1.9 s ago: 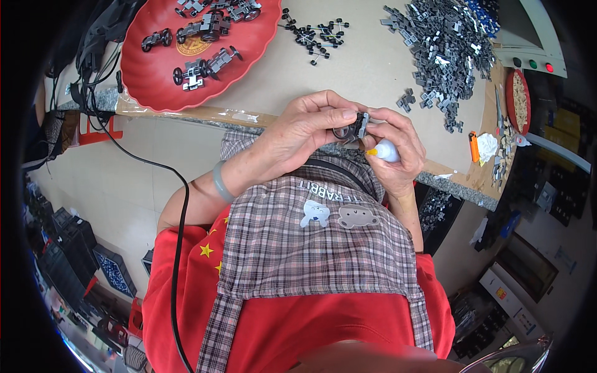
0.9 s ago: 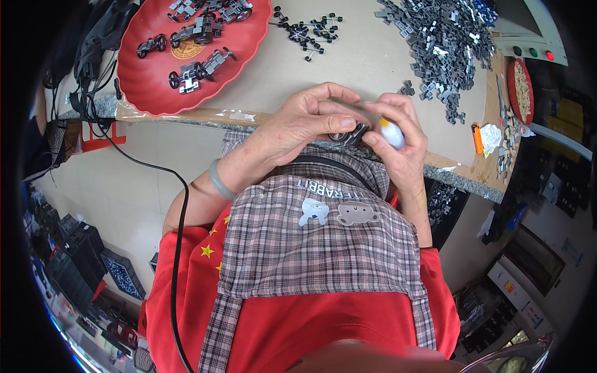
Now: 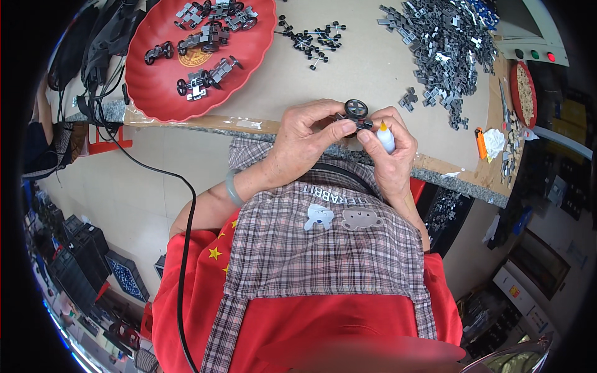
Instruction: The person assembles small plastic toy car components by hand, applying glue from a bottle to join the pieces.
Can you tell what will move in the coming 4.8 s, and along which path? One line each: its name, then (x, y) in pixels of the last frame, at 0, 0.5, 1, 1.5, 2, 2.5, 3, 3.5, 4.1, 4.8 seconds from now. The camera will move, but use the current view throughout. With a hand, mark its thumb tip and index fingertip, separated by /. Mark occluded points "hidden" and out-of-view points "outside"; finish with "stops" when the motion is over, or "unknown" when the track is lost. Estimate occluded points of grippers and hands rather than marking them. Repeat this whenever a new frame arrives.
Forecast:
glue bottle with yellow nozzle: (385, 138) (384, 127) (357, 54) outside outside outside outside outside (351, 106) (383, 89)
grey toy car chassis with black wheels: (354, 117) (352, 110) (315, 47) (200, 33) stops
grey toy car chassis with black wheels: hidden hidden hidden hidden outside outside outside outside (335, 63) (326, 88)
left hand: (352, 126)/(354, 117) (351, 126)/(353, 112) (339, 121)/(346, 96) (335, 120)/(348, 111) (336, 121)/(349, 112) (336, 122)/(349, 113) (336, 118)/(349, 110) (340, 100)/(352, 94) (313, 63)/(337, 49) (304, 79)/(328, 69)
right hand: (357, 133)/(363, 128) (358, 127)/(365, 129) (327, 54)/(332, 54) outside outside outside outside outside (342, 81)/(352, 75) (354, 76)/(359, 64)

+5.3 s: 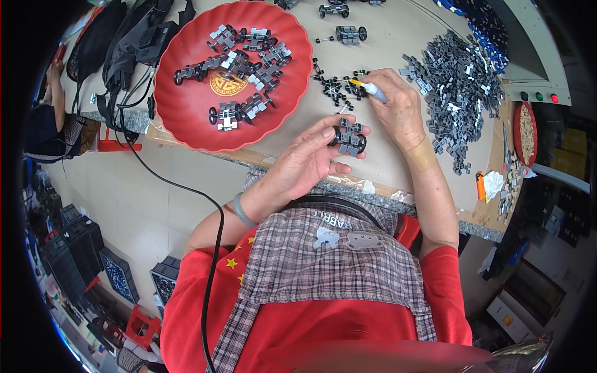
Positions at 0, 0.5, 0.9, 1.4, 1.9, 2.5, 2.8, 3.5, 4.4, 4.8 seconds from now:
glue bottle with yellow nozzle: (374, 91) (411, 133) (395, 168) (384, 182) (395, 169) (397, 170) (386, 172) (412, 155) (408, 167) (408, 166)
grey toy car chassis with black wheels: (349, 138) (347, 143) (351, 157) (352, 162) (356, 163) (360, 162) (360, 160) (354, 157) stops
small axle with two black wheels: (362, 78) (377, 118) (363, 145) (360, 149) (362, 147) (365, 149) (362, 148) stops
left hand: (330, 127)/(354, 117) (327, 126)/(356, 126) (335, 133)/(362, 143) (341, 139)/(361, 153) (343, 143)/(365, 148) (345, 150)/(365, 145) (344, 148)/(364, 145) (346, 142)/(362, 140) stops
right hand: (372, 91)/(366, 80) (392, 128)/(388, 116) (378, 167)/(372, 153) (377, 175)/(376, 164) (378, 168)/(374, 154) (378, 162)/(371, 144) (377, 166)/(368, 147) (404, 162)/(414, 135) (401, 172)/(425, 137) (397, 172)/(422, 138)

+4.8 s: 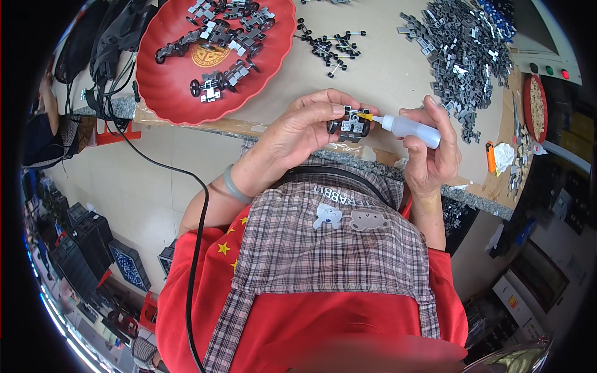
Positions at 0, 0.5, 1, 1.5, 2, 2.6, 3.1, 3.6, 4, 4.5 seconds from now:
glue bottle with yellow nozzle: (410, 130) (412, 130) (413, 131) (417, 133) (402, 137) (413, 138) (410, 139) (467, 117) (441, 121) (433, 118)

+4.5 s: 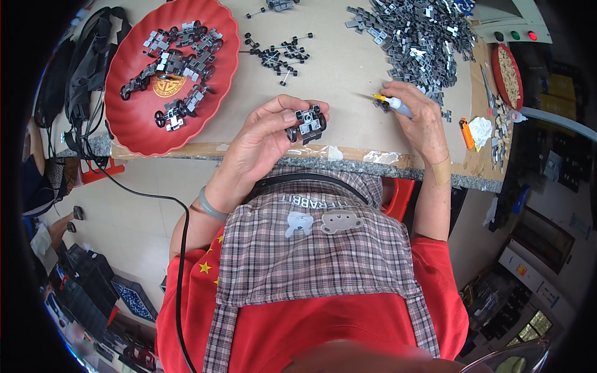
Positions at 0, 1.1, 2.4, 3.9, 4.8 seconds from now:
glue bottle with yellow nozzle: (397, 105) (355, 124) (363, 137) (369, 137) (364, 145)
grey toy car chassis with black wheels: (307, 125) hidden (307, 132) (315, 138) (312, 136)
small grey plastic cover plate: (382, 103) (340, 109) (325, 124) (331, 130) (327, 125)
right hand: (397, 106)/(388, 90) (358, 120)/(354, 113) (333, 133)/(333, 120) (338, 138)/(340, 123) (334, 139)/(334, 123)

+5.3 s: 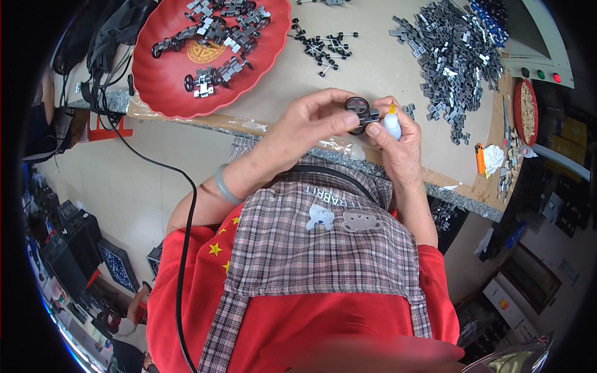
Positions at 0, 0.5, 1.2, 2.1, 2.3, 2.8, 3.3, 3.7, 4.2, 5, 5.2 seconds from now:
glue bottle with yellow nozzle: (392, 124) (380, 136) (383, 122) (353, 8) (349, 8) (381, 86) (378, 101) (366, 106) (361, 118) (394, 87) (378, 122)
grey toy car chassis with black wheels: (361, 116) (357, 116) (355, 107) (211, 52) stops
grey toy car chassis with black wheels: hidden outside outside outside outside (345, 46) (352, 88) (343, 92) (320, 94) (324, 109) (328, 114)
small axle with two black wheels: hidden hidden hidden hidden hidden hidden hidden hidden hidden (355, 71) (338, 97)
left hand: (354, 117)/(361, 105) (347, 121)/(347, 113) (349, 120)/(353, 102) (344, 127)/(358, 118) (345, 129)/(358, 120) (337, 108)/(348, 91) (335, 108)/(339, 64) (325, 101)/(341, 62) (305, 97)/(327, 69) (305, 92)/(334, 90) (311, 94)/(337, 96)
right hand: (362, 133)/(365, 120) (352, 132)/(361, 127) (360, 118)/(364, 118) (352, 9)/outside (351, 11)/outside (367, 72)/(365, 52) (372, 105)/(363, 93) (363, 107)/(347, 97) (352, 112)/(343, 107) (368, 76)/(365, 63) (354, 120)/(348, 101)

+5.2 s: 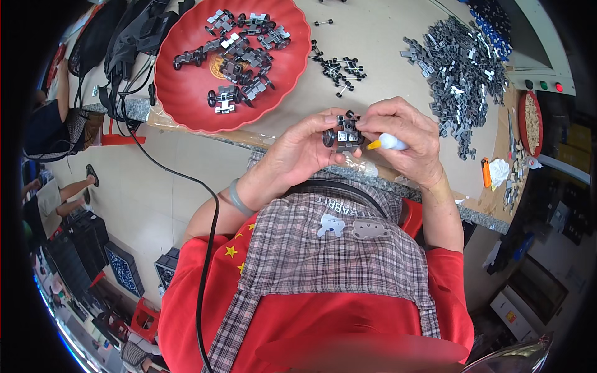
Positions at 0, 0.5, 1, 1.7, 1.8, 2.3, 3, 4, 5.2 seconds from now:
glue bottle with yellow nozzle: (390, 142) (374, 152) (408, 137) (406, 142) (406, 143) (401, 142) (410, 144) (398, 150) (406, 152)
right hand: (368, 139)/(363, 122) (368, 149)/(360, 130) (385, 143)/(387, 109) (395, 149)/(417, 116) (398, 149)/(418, 115) (391, 150)/(412, 116) (400, 151)/(424, 120) (387, 159)/(409, 127) (393, 159)/(420, 131)

